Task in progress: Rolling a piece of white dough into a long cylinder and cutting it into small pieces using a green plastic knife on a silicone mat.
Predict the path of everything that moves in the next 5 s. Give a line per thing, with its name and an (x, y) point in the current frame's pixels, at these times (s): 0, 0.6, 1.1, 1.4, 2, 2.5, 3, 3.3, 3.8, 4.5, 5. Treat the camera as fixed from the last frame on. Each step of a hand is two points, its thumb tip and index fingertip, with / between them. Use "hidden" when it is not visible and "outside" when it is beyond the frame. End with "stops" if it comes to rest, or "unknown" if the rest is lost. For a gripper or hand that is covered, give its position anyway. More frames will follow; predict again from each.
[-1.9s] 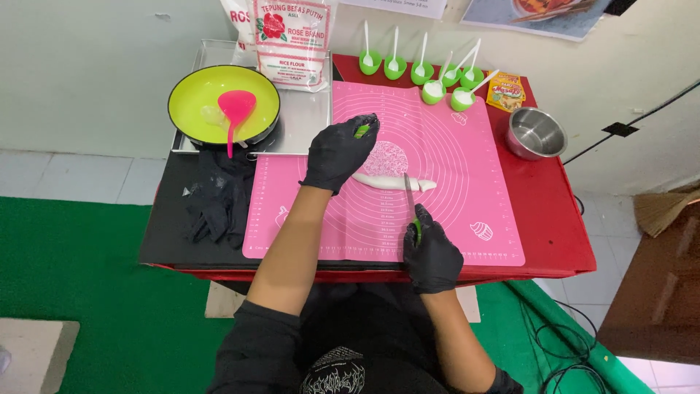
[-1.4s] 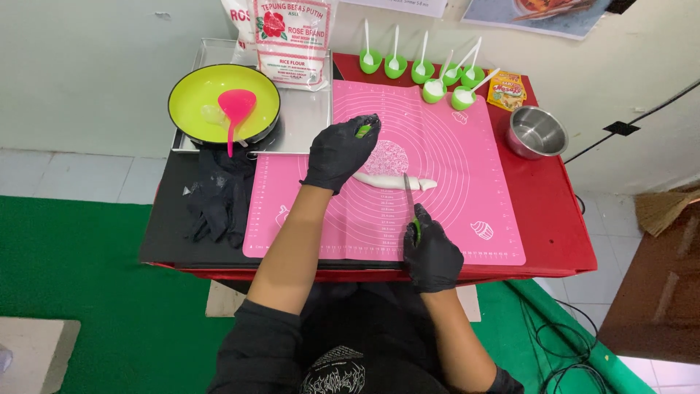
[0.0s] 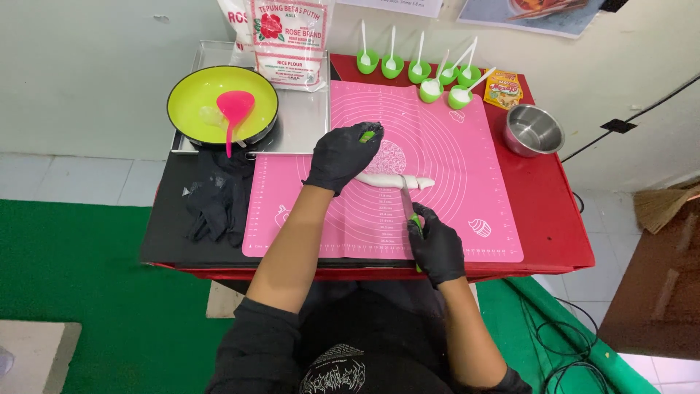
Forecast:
green-handled knife: (412, 217) (413, 213) (416, 214) (417, 213) (415, 211) (416, 209) (416, 208) (414, 208) (399, 210) (395, 207) (392, 206)
green knife sheath: (366, 137) (369, 140) (373, 146) (374, 145) (375, 154) (378, 158) (377, 157) (375, 155) (370, 151) (362, 144) (364, 146)
left hand: (382, 137)/(373, 127) (384, 141)/(375, 133) (386, 147)/(378, 140) (387, 145)/(380, 139) (385, 159)/(381, 156) (387, 161)/(383, 160) (385, 161)/(381, 159) (384, 161)/(379, 158) (381, 153)/(374, 152) (380, 140)/(368, 147) (391, 137)/(376, 150)
right hand: (410, 223)/(416, 207) (415, 228)/(418, 204) (417, 224)/(422, 206) (416, 228)/(422, 206) (416, 227)/(420, 204) (417, 224)/(423, 203) (419, 225)/(423, 203) (414, 224)/(420, 202) (399, 226)/(406, 205) (392, 227)/(402, 215) (391, 223)/(402, 229)

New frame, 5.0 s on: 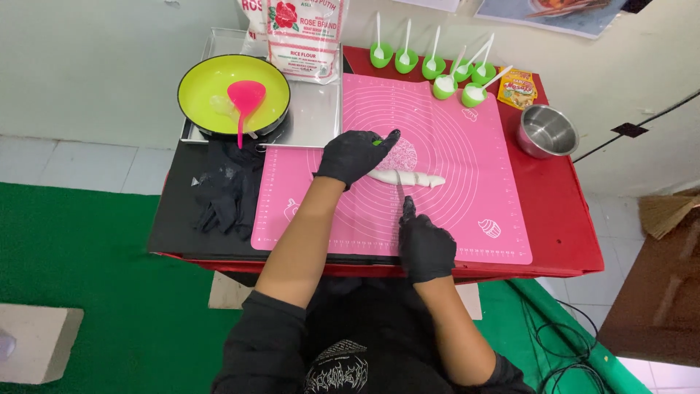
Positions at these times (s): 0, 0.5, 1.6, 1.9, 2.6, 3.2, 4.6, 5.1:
green-handled knife: (402, 204) (401, 204) (404, 206) (408, 209) (412, 207) (417, 203) (405, 204) (392, 203)
green knife sheath: (376, 142) (377, 143) (390, 154) (383, 153) (384, 157) (381, 152) (371, 139) (370, 139)
left hand: (405, 134)/(387, 146) (405, 137)/(387, 150) (419, 156)/(403, 175) (404, 157)/(383, 162) (395, 165)/(384, 165) (390, 157)/(378, 158) (384, 139)/(372, 145) (383, 139)/(372, 145)
right hand: (400, 221)/(411, 228) (399, 228)/(412, 231) (407, 228)/(410, 204) (409, 226)/(414, 200) (409, 223)/(417, 209) (416, 222)/(425, 206) (405, 224)/(414, 206) (392, 224)/(401, 206)

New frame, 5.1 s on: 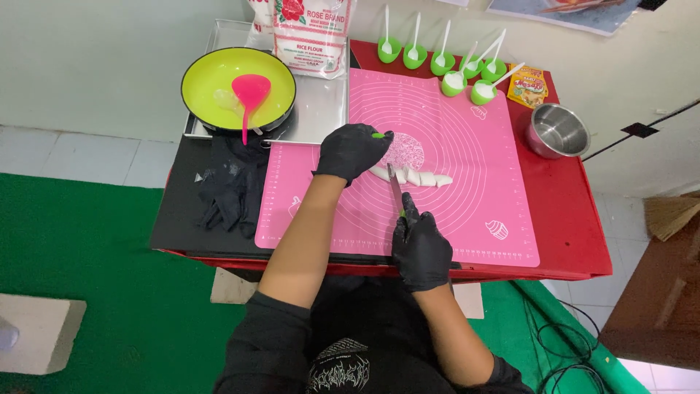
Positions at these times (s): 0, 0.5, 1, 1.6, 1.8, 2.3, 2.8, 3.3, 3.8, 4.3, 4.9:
green-handled knife: (398, 201) (394, 200) (391, 200) (396, 203) (394, 201) (402, 201) (417, 195) (426, 189) (414, 192) stops
green knife sheath: (377, 136) (378, 138) (378, 148) (380, 152) (379, 152) (375, 156) (371, 141) (376, 164) stops
left hand: (391, 136)/(378, 142) (392, 139)/(378, 146) (388, 152)/(371, 153) (385, 160)/(373, 156) (384, 159)/(372, 155) (386, 169)/(374, 161) (384, 145)/(368, 144) (413, 165)/(415, 156) (431, 160)/(413, 162) (427, 152)/(407, 155) (426, 144)/(412, 146)
right hand: (398, 223)/(407, 205) (390, 225)/(402, 208) (391, 225)/(397, 205) (396, 221)/(400, 197) (399, 222)/(400, 195) (401, 218)/(407, 195) (417, 211)/(426, 187) (424, 199)/(433, 179) (414, 204)/(419, 184) (414, 204)/(420, 185) (416, 206)/(421, 190)

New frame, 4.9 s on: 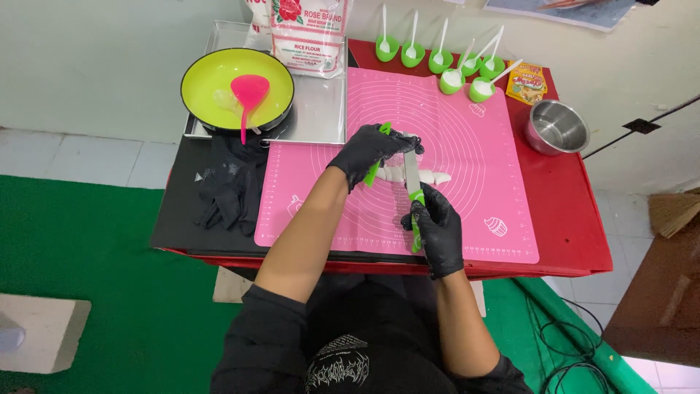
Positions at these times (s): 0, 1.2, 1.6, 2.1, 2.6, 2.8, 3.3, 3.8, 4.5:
green-handled knife: (415, 192) (451, 149) (461, 152) (452, 149) (430, 165) (418, 170) (397, 186) (393, 176) (400, 177)
green knife sheath: (376, 158) (395, 152) (391, 146) (365, 154) (349, 136) (340, 131) stops
left hand: (425, 141)/(411, 142) (420, 169)/(418, 157) (414, 164)/(413, 154) (360, 88)/(401, 111) (323, 82)/(341, 76) (292, 83)/(334, 82) (283, 94)/(311, 76) (272, 89)/(322, 63) (278, 93)/(325, 83)
right hand: (416, 204)/(421, 187) (435, 156)/(436, 138) (442, 158)/(441, 135) (451, 149)/(436, 146) (440, 160)/(424, 160) (428, 164)/(415, 165) (403, 181)/(396, 178) (401, 179)/(399, 172) (409, 177)/(401, 181)

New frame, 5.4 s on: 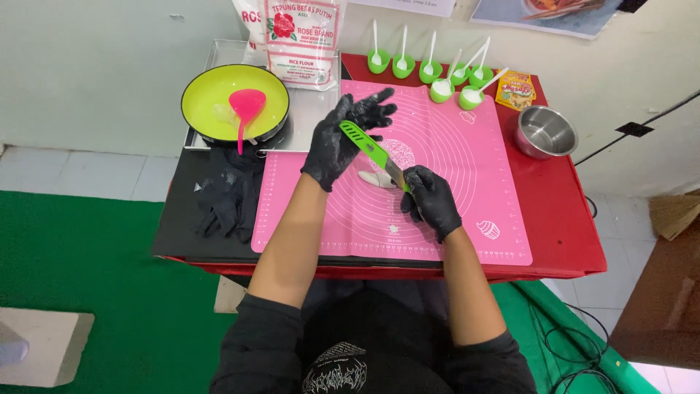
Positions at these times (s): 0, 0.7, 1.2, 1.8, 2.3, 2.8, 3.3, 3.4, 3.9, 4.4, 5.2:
green-handled knife: (401, 182) (412, 178) (417, 176) (418, 179) (419, 179) (418, 178) (417, 178) (417, 177) (417, 178) (417, 179) (507, 164)
green knife sheath: (364, 143) (383, 146) (393, 143) (391, 147) (393, 150) (394, 149) (394, 150) (395, 151) (398, 155) (399, 157) (493, 148)
left hand: (349, 93)/(387, 93) (354, 96)/(382, 96) (375, 113)/(370, 115) (368, 121)/(373, 121) (369, 122)/(383, 122) (380, 115)/(400, 128) (381, 118)/(406, 127) (383, 118)/(408, 128) (385, 120)/(409, 129) (380, 125)/(401, 124) (388, 141)/(384, 133)
right hand: (409, 174)/(399, 179) (426, 166)/(406, 162) (427, 164)/(413, 161) (430, 164)/(414, 158) (429, 164)/(414, 159) (429, 163)/(414, 157) (428, 162)/(413, 157) (427, 162)/(412, 158) (428, 163)/(413, 157) (428, 163)/(412, 157) (498, 162)/(511, 155)

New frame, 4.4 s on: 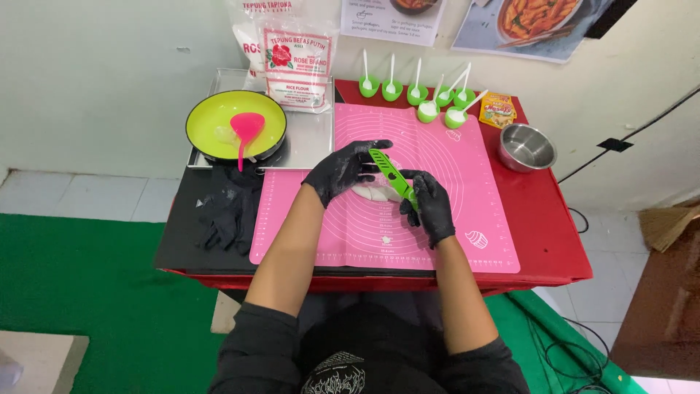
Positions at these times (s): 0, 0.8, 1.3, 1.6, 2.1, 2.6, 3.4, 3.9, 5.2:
green-handled knife: (406, 190) (492, 177) (494, 194) stops
green knife sheath: (389, 172) (480, 164) (480, 170) stops
small tapered piece of white dough: hidden (424, 195) (424, 195) (424, 195) (424, 195) (424, 195) (420, 195) (437, 182) (402, 166)
left hand: (371, 143)/(391, 142) (379, 157)/(376, 151) (383, 173)/(382, 168) (386, 180)/(384, 175) (386, 181)/(383, 177) (385, 181)/(382, 172) (398, 191)/(394, 181) (399, 178)/(393, 178) (369, 138)/(373, 140)
right hand: (417, 178)/(403, 172) (485, 177)/(498, 170) (398, 226)/(391, 213) (378, 241)/(379, 230) (387, 243)/(386, 239) (426, 195)/(422, 189) (416, 201)/(416, 190) (439, 179)/(436, 171) (412, 158)/(407, 152)

